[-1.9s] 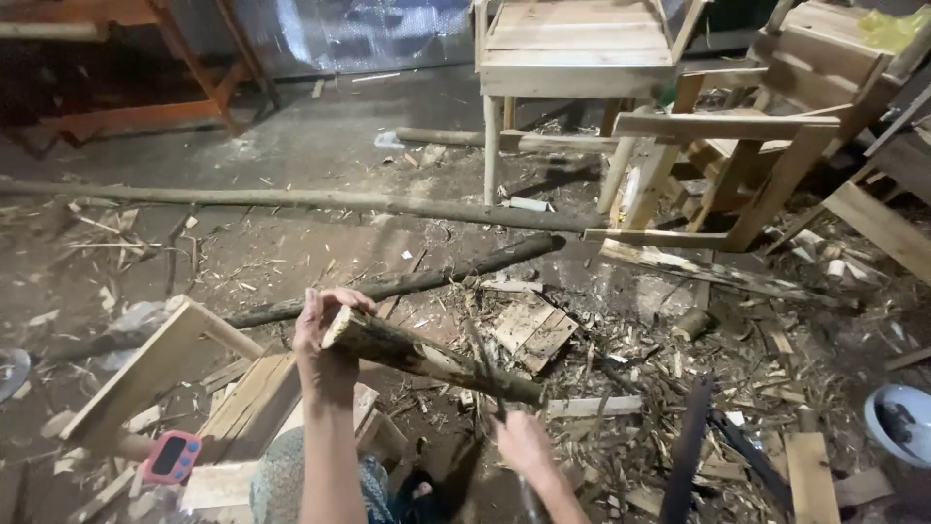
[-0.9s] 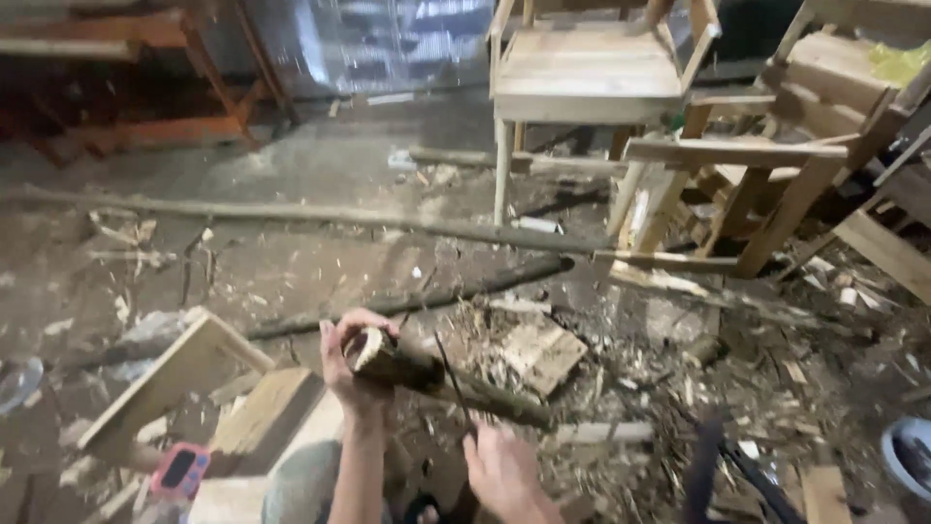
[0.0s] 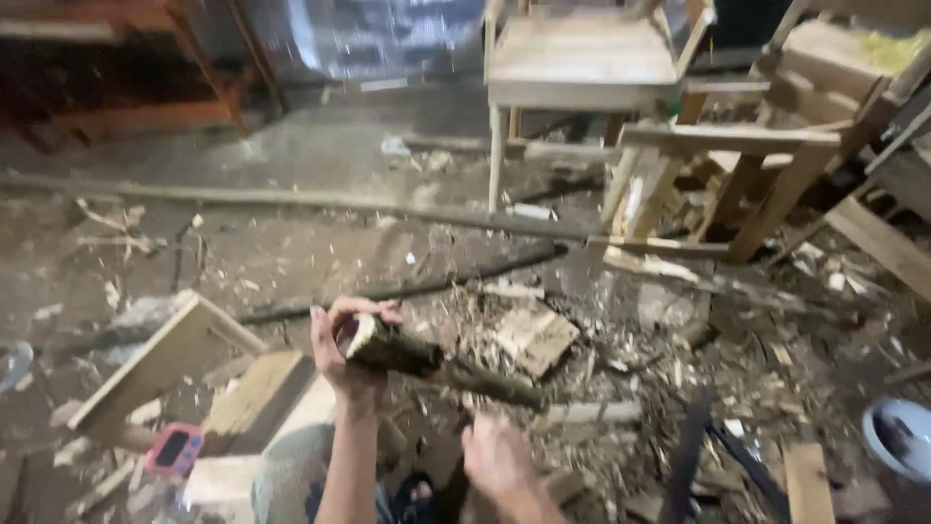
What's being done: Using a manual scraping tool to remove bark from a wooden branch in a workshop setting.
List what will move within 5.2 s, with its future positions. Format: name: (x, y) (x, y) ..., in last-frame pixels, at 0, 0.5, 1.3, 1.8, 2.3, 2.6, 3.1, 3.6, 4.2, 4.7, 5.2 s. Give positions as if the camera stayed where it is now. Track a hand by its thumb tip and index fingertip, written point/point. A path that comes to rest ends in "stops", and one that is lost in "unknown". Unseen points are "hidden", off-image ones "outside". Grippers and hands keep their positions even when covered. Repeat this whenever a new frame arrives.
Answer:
curved machete knife: (460, 383) (483, 372) (510, 390) (436, 377) (474, 390) (481, 388) (491, 384) (506, 398) (466, 384) (450, 385) (457, 374)
left hand: (314, 315)/(370, 320) (304, 306)/(358, 307) (309, 308)/(362, 312) (303, 316)/(348, 308) (312, 326)/(352, 312) (311, 326)/(348, 314) (294, 320)/(337, 303) (305, 313)/(327, 304) (339, 312)/(362, 311) (326, 319)/(350, 314) (329, 324)/(354, 315)
right hand: (479, 435)/(478, 425) (502, 402)/(496, 404) (526, 428)/(516, 444) (471, 434)/(467, 408) (492, 424)/(487, 417) (507, 444)/(496, 432) (504, 426)/(500, 435) (516, 439)/(512, 439) (481, 433)/(485, 418) (469, 441)/(470, 417) (487, 451)/(480, 435)

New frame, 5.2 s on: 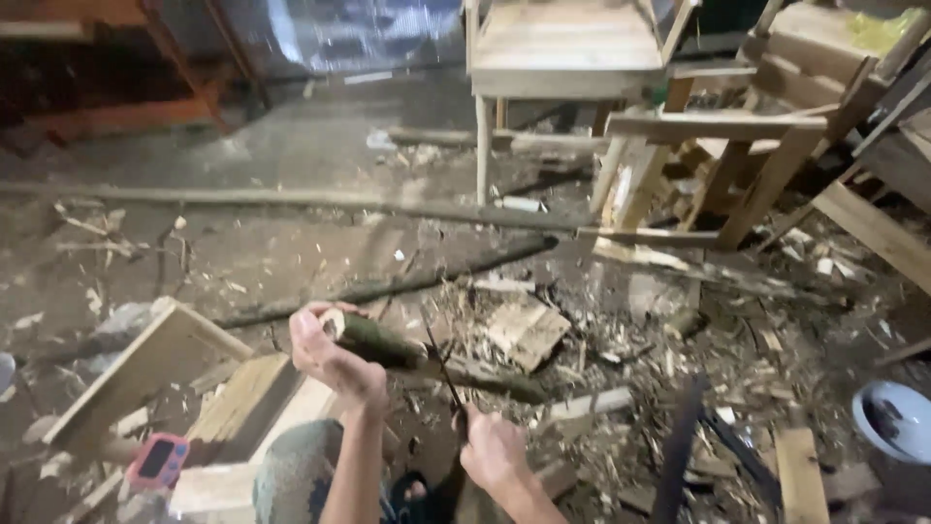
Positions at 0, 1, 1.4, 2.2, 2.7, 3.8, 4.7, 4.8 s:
short thick branch, partly stripped of bark: (425, 360) (430, 366) (429, 360) (425, 327) (438, 317) (390, 307) (382, 292) (384, 291)
curved machete knife: (445, 371) (461, 381) (491, 384) (566, 385) (606, 402) (621, 411) (613, 377) (604, 374)
left hand: (308, 328)/(334, 318) (304, 324)/(329, 318) (302, 318)/(324, 311) (441, 335)/(430, 326) (401, 267)/(432, 265) (313, 291)/(375, 267) (370, 267)/(371, 261) (372, 268)/(370, 258)
right hand: (477, 446)/(469, 431) (484, 438)/(481, 424) (505, 425)/(502, 416) (553, 423)/(548, 432) (593, 446)/(578, 451) (611, 461)/(600, 464) (631, 418)/(617, 430) (616, 418)/(605, 429)

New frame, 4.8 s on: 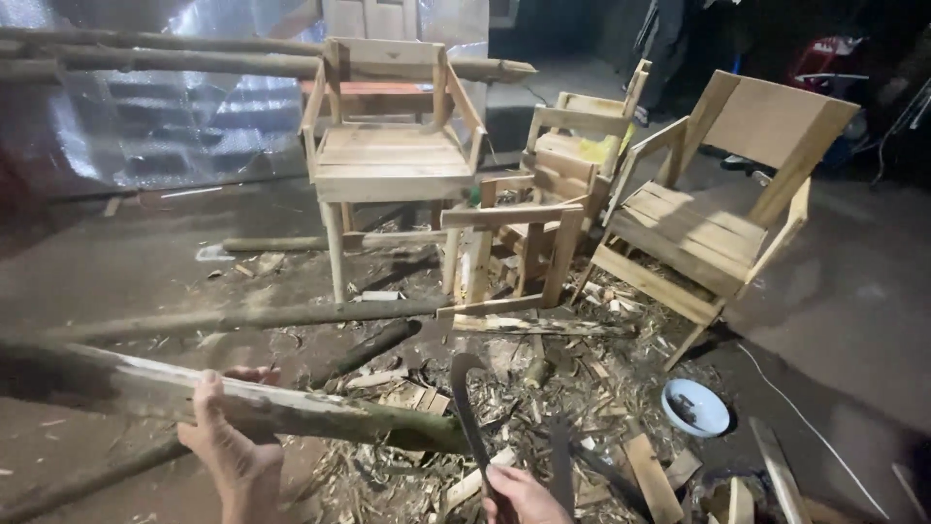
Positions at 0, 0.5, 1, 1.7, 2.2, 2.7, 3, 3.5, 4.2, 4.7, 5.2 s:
short thick branch, partly stripped of bark: (233, 403) (205, 425) (222, 428) (309, 491) (292, 508) (286, 496) (285, 505) (298, 513) (306, 490) (306, 501) (305, 499)
curved machete knife: (473, 432) (454, 432) (388, 448) (407, 511) (415, 518) (349, 520) outside outside (383, 505) (423, 518) (392, 517)
left hand: (217, 381)/(213, 373) (196, 416)/(218, 394) (232, 426)/(256, 403) (311, 465)/(267, 463) (256, 483)/(221, 493) (249, 481)/(222, 488) (255, 480)/(226, 485) (265, 481)/(250, 483) (280, 469)/(265, 471) (283, 478)/(250, 473) (285, 473)/(260, 469)
right hand: (491, 470)/(485, 484) (471, 470)/(468, 484) (412, 489)/(407, 493) outside outside outside outside outside outside outside outside

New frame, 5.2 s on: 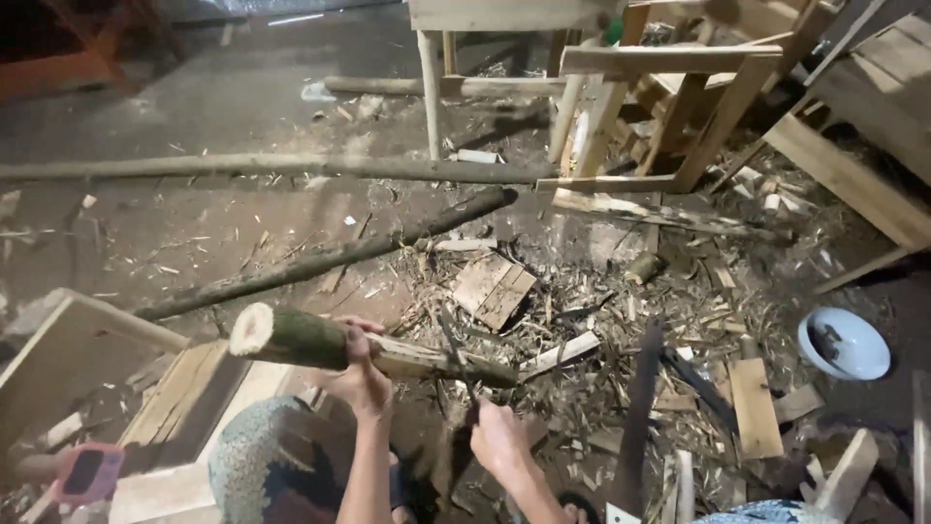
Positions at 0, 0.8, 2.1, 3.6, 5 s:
short thick branch, partly stripped of bark: (375, 354) (374, 357) (229, 407) (381, 358) (377, 380)
curved machete knife: (463, 371) (475, 377) (560, 351) (495, 378) (440, 397)
left hand: (355, 327)/(333, 315) (347, 324)/(332, 322) (104, 433)/(117, 362) (362, 336)/(303, 323) (339, 357)/(321, 339)
right hand: (484, 421)/(484, 396) (487, 423)/(488, 421) (557, 389)/(551, 395) (510, 431)/(504, 402) (460, 441)/(466, 441)

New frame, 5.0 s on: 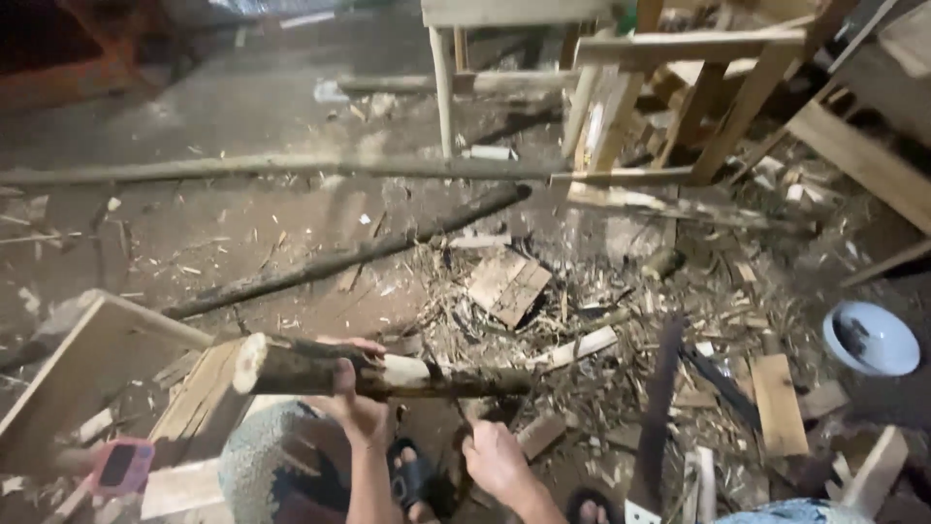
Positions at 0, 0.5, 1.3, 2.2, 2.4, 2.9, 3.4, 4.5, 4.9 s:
short thick branch, partly stripped of bark: (384, 376) (384, 376) (386, 363) (378, 363) (377, 364) (373, 353) (374, 351) (324, 361) (288, 383)
curved machete knife: (448, 389) (447, 381) (466, 374) (453, 365) (474, 366) (469, 352) (456, 358) (474, 355) (505, 364)
left hand: (345, 354)/(327, 335) (349, 359)/(335, 332) (355, 369)/(343, 339) (316, 381)/(315, 333) (313, 385)/(329, 340) (323, 372)/(339, 343) (330, 358)/(331, 343) (361, 336)/(361, 332) (318, 359)/(328, 347)
right hand: (469, 433)/(475, 432) (474, 431)/(474, 426) (479, 432)/(486, 433) (477, 422)/(473, 406) (490, 416)/(482, 406) (486, 412)/(478, 414) (478, 399)/(475, 411) (508, 426)/(503, 396) (530, 423)/(529, 395)

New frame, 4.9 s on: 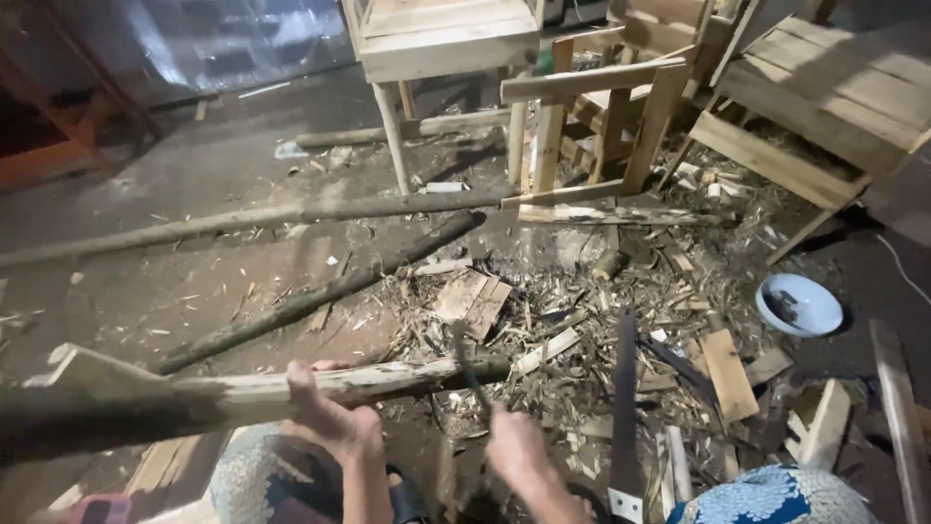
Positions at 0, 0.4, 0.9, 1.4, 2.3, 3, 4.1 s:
short thick branch, partly stripped of bark: (269, 397) (269, 398) (247, 399) (267, 412) (288, 399) (254, 421) (348, 374)
curved machete knife: (474, 378) (428, 386) (517, 366) (467, 381) (454, 386) (513, 377) (476, 406)
left hand: (294, 372)/(303, 365) (300, 370)/(296, 371) (233, 388)/(245, 378) (260, 391)/(282, 384) (310, 379)/(322, 379) (239, 406)/(275, 391) (379, 356)/(372, 365)
right hand: (504, 430)/(500, 404) (483, 444)/(471, 419) (528, 402)/(522, 408) (490, 422)/(492, 412) (483, 452)/(478, 423) (520, 402)/(527, 412) (489, 432)/(488, 419)

